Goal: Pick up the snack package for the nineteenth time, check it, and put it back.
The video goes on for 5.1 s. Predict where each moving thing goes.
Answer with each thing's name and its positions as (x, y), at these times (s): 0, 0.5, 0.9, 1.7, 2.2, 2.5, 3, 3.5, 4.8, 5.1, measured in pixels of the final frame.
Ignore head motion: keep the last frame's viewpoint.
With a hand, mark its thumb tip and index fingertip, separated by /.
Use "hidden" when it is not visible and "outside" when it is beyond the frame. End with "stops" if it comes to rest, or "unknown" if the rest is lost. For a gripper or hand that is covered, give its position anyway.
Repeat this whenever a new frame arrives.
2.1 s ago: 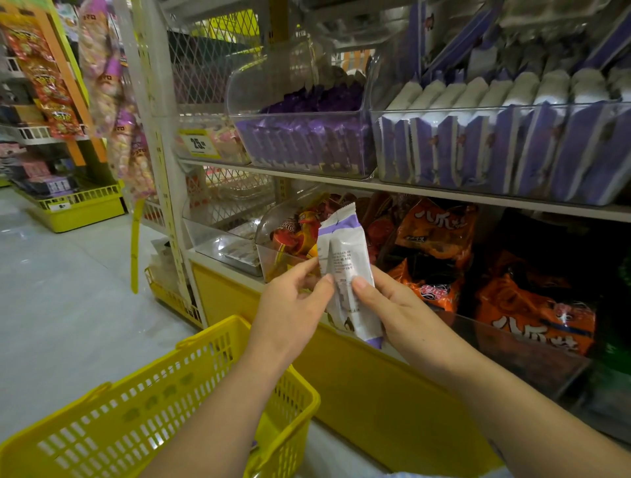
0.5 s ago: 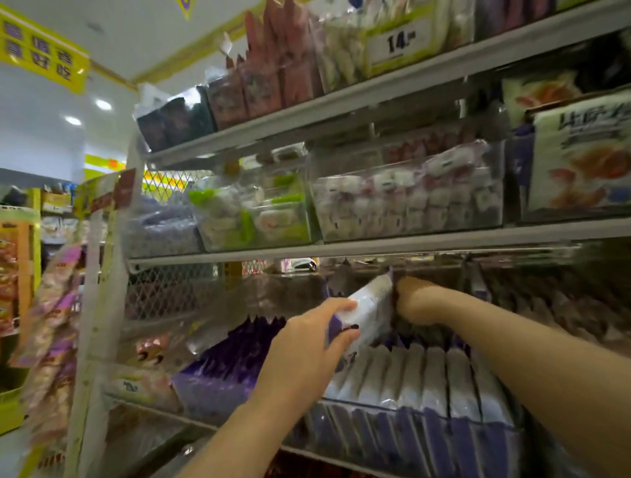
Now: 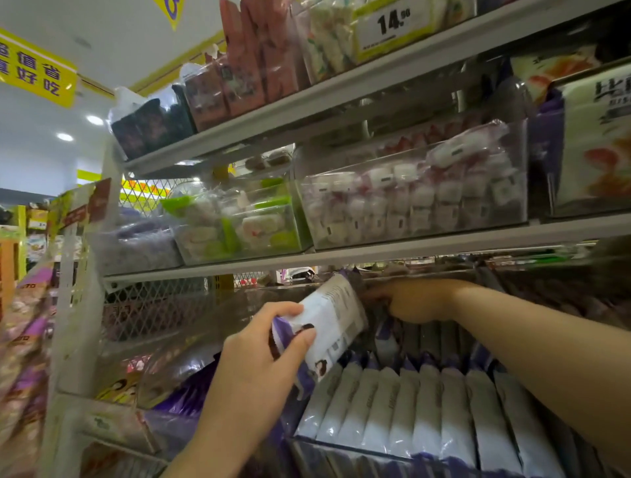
white and purple seaweed roll packet: (323, 327) (362, 305) (377, 296) hidden hidden hidden (368, 350) stops
white and purple seaweed roll packet: hidden hidden hidden (405, 312) (410, 314) (427, 353) outside outside outside outside
left hand: (313, 334)/(310, 318) (365, 302)/(352, 288) (375, 302)/(363, 273) (386, 333)/(387, 309) (373, 339)/(383, 293) (350, 314)/(367, 332) outside outside outside outside
right hand: (391, 302)/(355, 299) (389, 315)/(378, 308) (398, 340)/(399, 340) (400, 275)/(402, 281) (433, 282)/(434, 295) (478, 317)/(482, 343) outside outside outside outside

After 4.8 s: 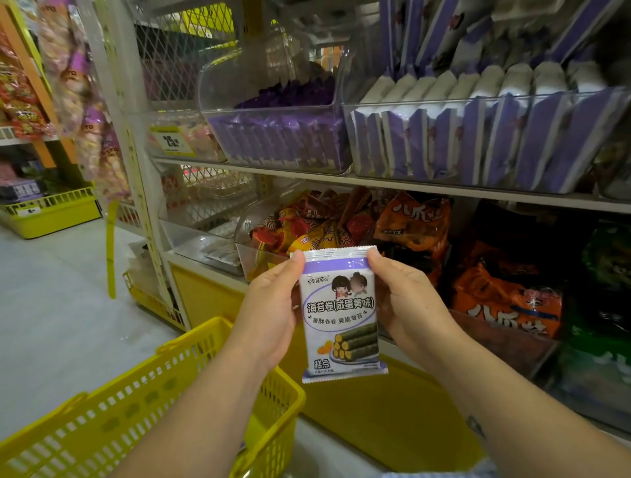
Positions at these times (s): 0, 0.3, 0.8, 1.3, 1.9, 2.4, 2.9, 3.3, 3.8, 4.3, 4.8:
white and purple seaweed roll packet: (341, 313) (330, 304) (357, 260) (359, 257) (347, 278) (341, 285) (298, 245) (293, 240) (308, 263) (324, 262) (329, 252)
left hand: (303, 253)/(329, 267) (288, 246)/(311, 256) (327, 306)/(329, 262) (370, 309)/(339, 246) (342, 314)/(353, 272) (324, 277)/(321, 246) (275, 255)/(273, 225) (269, 251)/(266, 221) (304, 241)/(273, 230) (291, 245)/(284, 226) (338, 287)/(297, 231)
right hand: (364, 249)/(337, 265) (342, 303)/(324, 317) (370, 256)/(341, 264) (362, 257)/(344, 257) (361, 262)/(358, 233) (334, 281)/(362, 207) (353, 274)/(359, 272) (354, 273)/(357, 273) (366, 271)/(359, 282) (356, 253)/(312, 255) (338, 263)/(323, 238)

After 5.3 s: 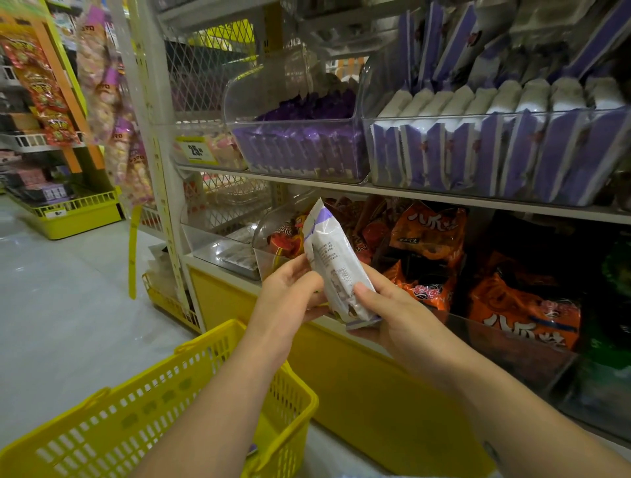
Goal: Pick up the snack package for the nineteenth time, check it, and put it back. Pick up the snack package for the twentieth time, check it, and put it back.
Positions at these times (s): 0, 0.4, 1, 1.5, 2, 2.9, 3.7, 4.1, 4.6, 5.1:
white and purple seaweed roll packet: (338, 264) (341, 259) (449, 100) outside (487, 17) (467, 39) (475, 17) hidden hidden hidden
white and purple seaweed roll packet: hidden hidden hidden hidden hidden hidden hidden (500, 14) (537, 5) outside
left hand: (329, 278)/(326, 251) (325, 255)/(333, 239) (452, 116)/(409, 64) outside (472, 33)/(485, 15) (459, 61)/(481, 21) (478, 61)/(490, 22) (488, 78)/(506, 25) (493, 67)/(497, 47) (497, 29)/(506, 6)
right hand: (349, 284)/(332, 255) (356, 279)/(333, 255) (461, 100)/(456, 75) (493, 33)/(482, 43) (496, 60)/(483, 62) (514, 63)/(493, 61) (511, 61)/(503, 73) (512, 58)/(509, 71) outside outside

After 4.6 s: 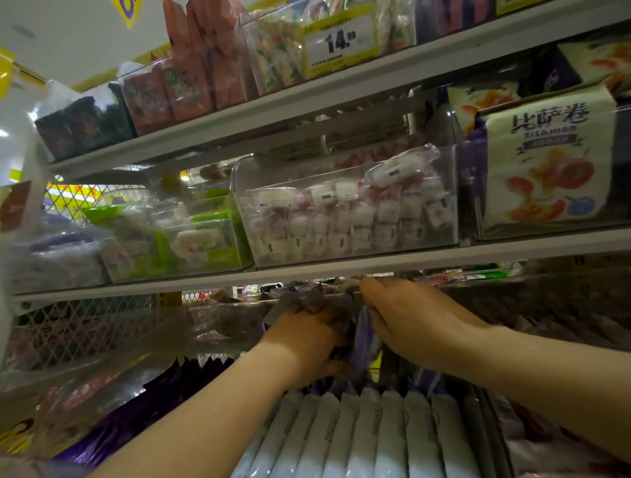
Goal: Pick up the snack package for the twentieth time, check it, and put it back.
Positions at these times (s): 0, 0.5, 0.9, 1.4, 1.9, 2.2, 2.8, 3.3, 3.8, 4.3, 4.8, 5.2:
white and purple seaweed roll packet: (364, 337) (393, 365) outside outside outside outside outside outside outside outside outside outside
left hand: (352, 361)/(353, 332) (335, 364)/(340, 334) (257, 465)/outside outside outside outside outside outside outside outside outside outside
right hand: (364, 305)/(359, 306) (418, 329)/(434, 342) outside outside outside outside outside outside outside outside outside outside

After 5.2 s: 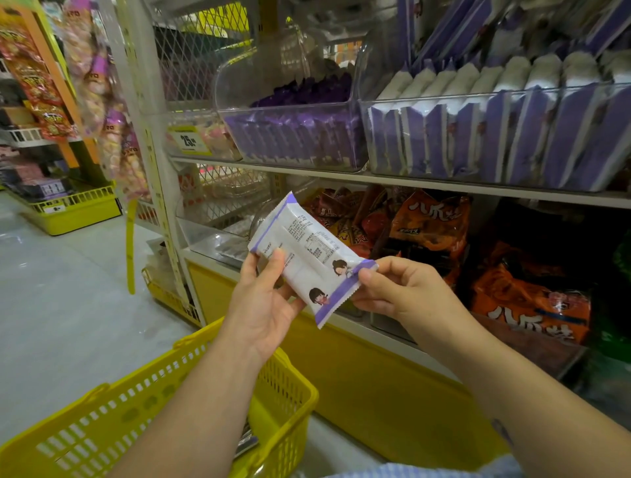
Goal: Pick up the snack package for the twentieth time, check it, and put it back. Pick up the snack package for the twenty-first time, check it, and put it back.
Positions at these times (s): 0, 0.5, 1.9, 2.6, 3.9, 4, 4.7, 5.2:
white and purple seaweed roll packet: (310, 258) (327, 255) (322, 272) (368, 222) outside outside (490, 6) outside
left hand: (285, 250)/(282, 234) (329, 258)/(298, 220) (298, 259)/(320, 258) (356, 240)/(322, 186) outside outside outside (498, 4)/outside
right hand: (357, 272)/(355, 282) (369, 279)/(361, 298) (337, 290)/(318, 267) (376, 237)/(407, 175) (530, 17)/(522, 21) (524, 16)/(522, 5) (537, 14)/(514, 20) (543, 16)/(525, 28)

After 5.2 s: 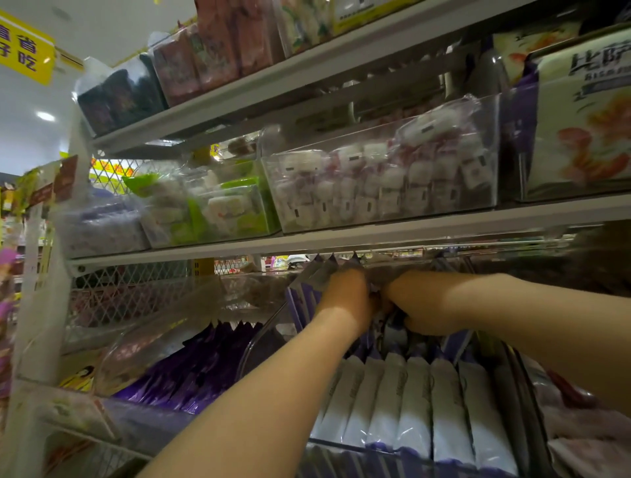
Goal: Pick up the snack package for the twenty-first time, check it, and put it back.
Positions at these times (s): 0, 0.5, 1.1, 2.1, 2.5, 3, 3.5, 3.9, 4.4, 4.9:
white and purple seaweed roll packet: hidden (429, 316) (440, 308) outside outside outside outside outside outside outside
left hand: (370, 293)/(366, 281) (372, 318)/(374, 315) (355, 328)/(370, 320) outside outside outside outside outside outside outside
right hand: (404, 316)/(395, 317) (432, 335)/(417, 313) (430, 316)/(418, 307) outside outside outside outside outside outside outside

